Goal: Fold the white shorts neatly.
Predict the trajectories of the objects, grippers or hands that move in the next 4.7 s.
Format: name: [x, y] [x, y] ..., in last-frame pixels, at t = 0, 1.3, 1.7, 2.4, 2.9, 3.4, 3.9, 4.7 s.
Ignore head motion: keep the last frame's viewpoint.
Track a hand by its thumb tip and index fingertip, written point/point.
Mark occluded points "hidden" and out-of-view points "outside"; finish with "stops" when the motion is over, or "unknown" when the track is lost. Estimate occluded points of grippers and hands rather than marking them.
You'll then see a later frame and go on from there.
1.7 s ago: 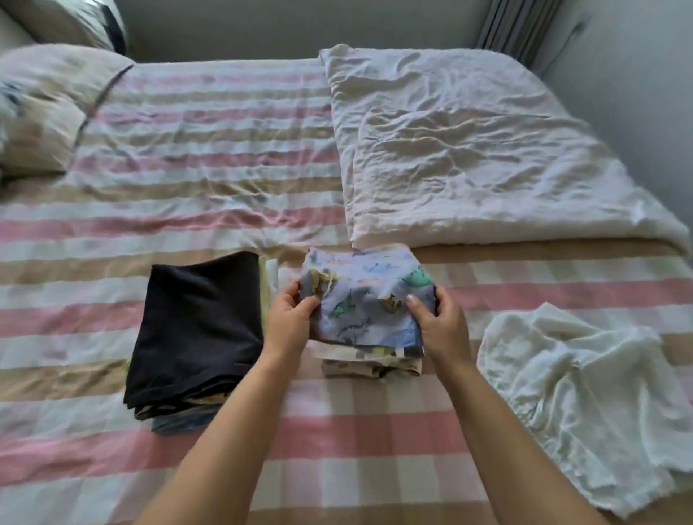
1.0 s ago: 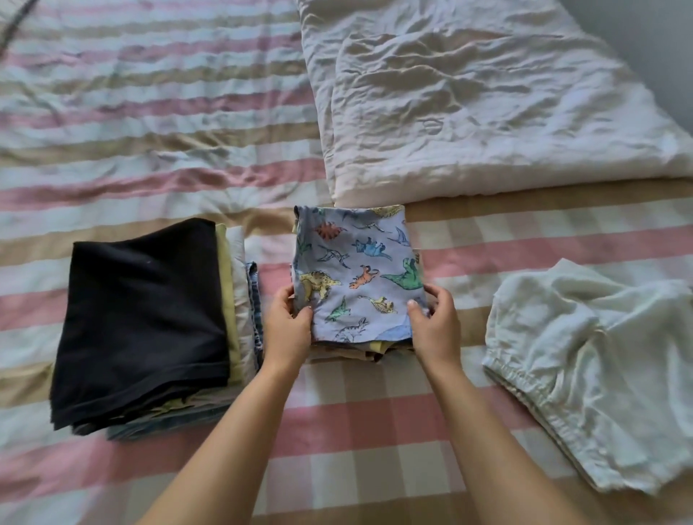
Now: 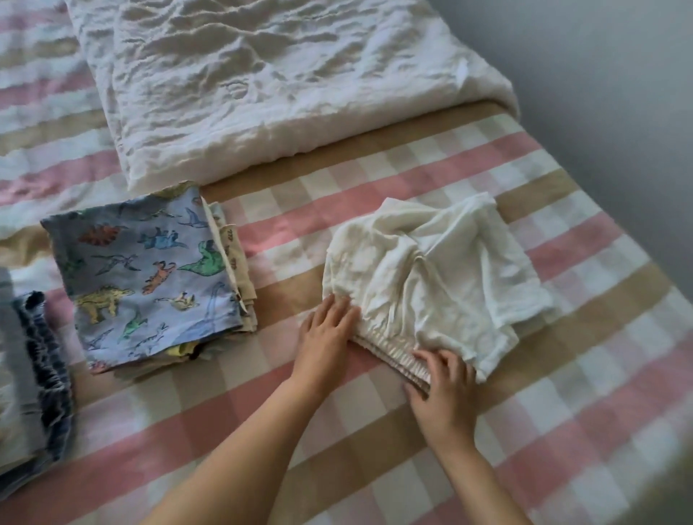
white shorts: [433, 287] outside outside outside outside outside outside outside
left hand: [360, 336]/[358, 300] outside outside outside outside outside outside outside
right hand: [407, 396]/[414, 361] outside outside outside outside outside outside outside

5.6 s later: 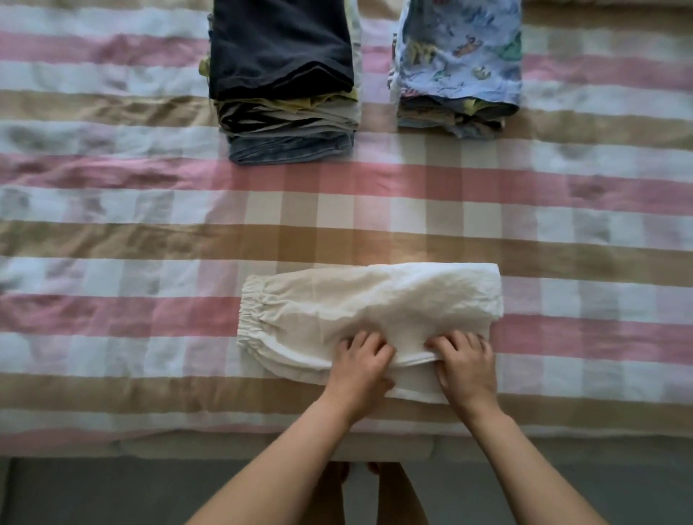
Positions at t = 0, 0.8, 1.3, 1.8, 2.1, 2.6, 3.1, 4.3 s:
white shorts: [374, 319] [385, 335] [401, 348] [409, 331] [414, 334] [406, 325] [396, 319] [386, 282]
left hand: [389, 390]/[386, 359] [430, 356]/[419, 354] [439, 308]/[441, 296] [443, 277]/[444, 272] [450, 329]/[460, 320] [451, 256]/[461, 248] [407, 255]/[401, 246] [308, 242]/[296, 230]
right hand: [442, 368]/[433, 350] [490, 375]/[482, 357] [480, 331]/[489, 318] [514, 293]/[509, 277] [521, 281]/[502, 285] [498, 259]/[497, 264] [477, 262]/[489, 261] [470, 191]/[474, 185]

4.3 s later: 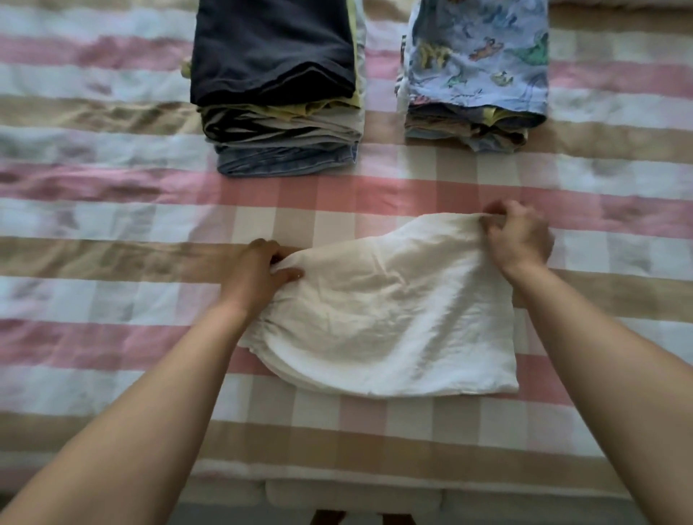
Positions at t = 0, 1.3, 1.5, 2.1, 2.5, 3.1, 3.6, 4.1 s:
blue dinosaur-print vest: [479, 52] [479, 52] [479, 52] [479, 52] [479, 52] [479, 52] [479, 52] [504, 135]
white shorts: [390, 314] [452, 310] [445, 306] [503, 223] outside [492, 36] [477, 57] [476, 63]
left hand: [301, 266]/[289, 252] [389, 289]/[367, 268] [404, 293]/[394, 290] [457, 201]/[440, 169] outside [481, 8]/outside [442, 34]/[400, 41] [447, 57]/[439, 76]
right hand: [487, 212]/[492, 205] [497, 306]/[500, 290] [489, 307]/[516, 299] [559, 214]/[543, 206] outside [519, 4]/outside [536, 36]/[542, 64] [517, 57]/[509, 69]

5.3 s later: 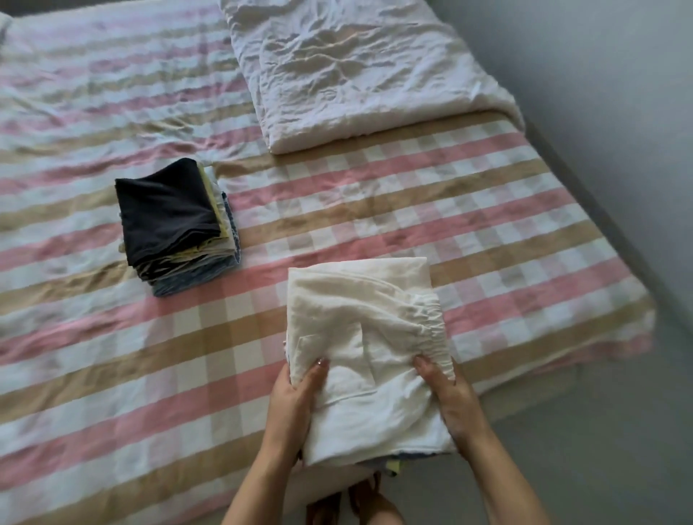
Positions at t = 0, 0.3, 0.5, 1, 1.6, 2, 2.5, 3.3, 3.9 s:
blue dinosaur-print vest: [412, 456] outside outside outside outside outside [638, 257] [626, 265] hidden
white shorts: [368, 360] [425, 399] [507, 428] outside outside [686, 236] [558, 243] [560, 252] [545, 245]
small stack of folded clothes: [384, 461] outside outside outside outside outside [616, 273] [607, 280] [607, 280]
left hand: [329, 362]/[328, 351] [386, 418]/[373, 378] [511, 464]/[467, 400] outside outside outside/[685, 206] [570, 235]/[549, 235] [568, 212]/[552, 198] [567, 244]/[553, 223]
right hand: [414, 360]/[408, 349] [503, 441]/[488, 414] [625, 500]/[613, 479] outside outside outside [615, 218]/[600, 218] [574, 213]/[561, 203] [601, 242]/[598, 216]

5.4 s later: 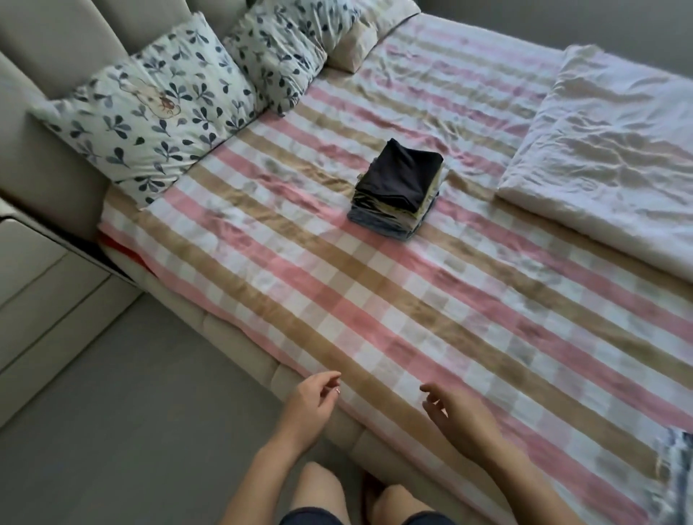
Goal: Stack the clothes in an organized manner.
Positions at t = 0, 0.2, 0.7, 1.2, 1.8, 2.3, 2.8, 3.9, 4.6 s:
black-topped stack of folded clothes: [397, 187] [397, 187] [397, 187] [398, 188] [399, 193] [386, 216] [371, 291] outside [612, 441]
left hand: [335, 387]/[341, 372] [333, 305]/[338, 294] [353, 180]/[360, 177] [386, 166]/[376, 161] [387, 173]/[384, 187] [372, 197]/[373, 197] [358, 261]/[359, 262] [576, 487]/[563, 459] [595, 418]/[570, 395]
right hand: [422, 398]/[416, 381] [419, 336]/[414, 327] [384, 206]/[385, 205] [421, 180]/[436, 188] [416, 181]/[411, 201] [404, 202]/[406, 215] [394, 281]/[397, 294] outside [680, 452]/[667, 444]

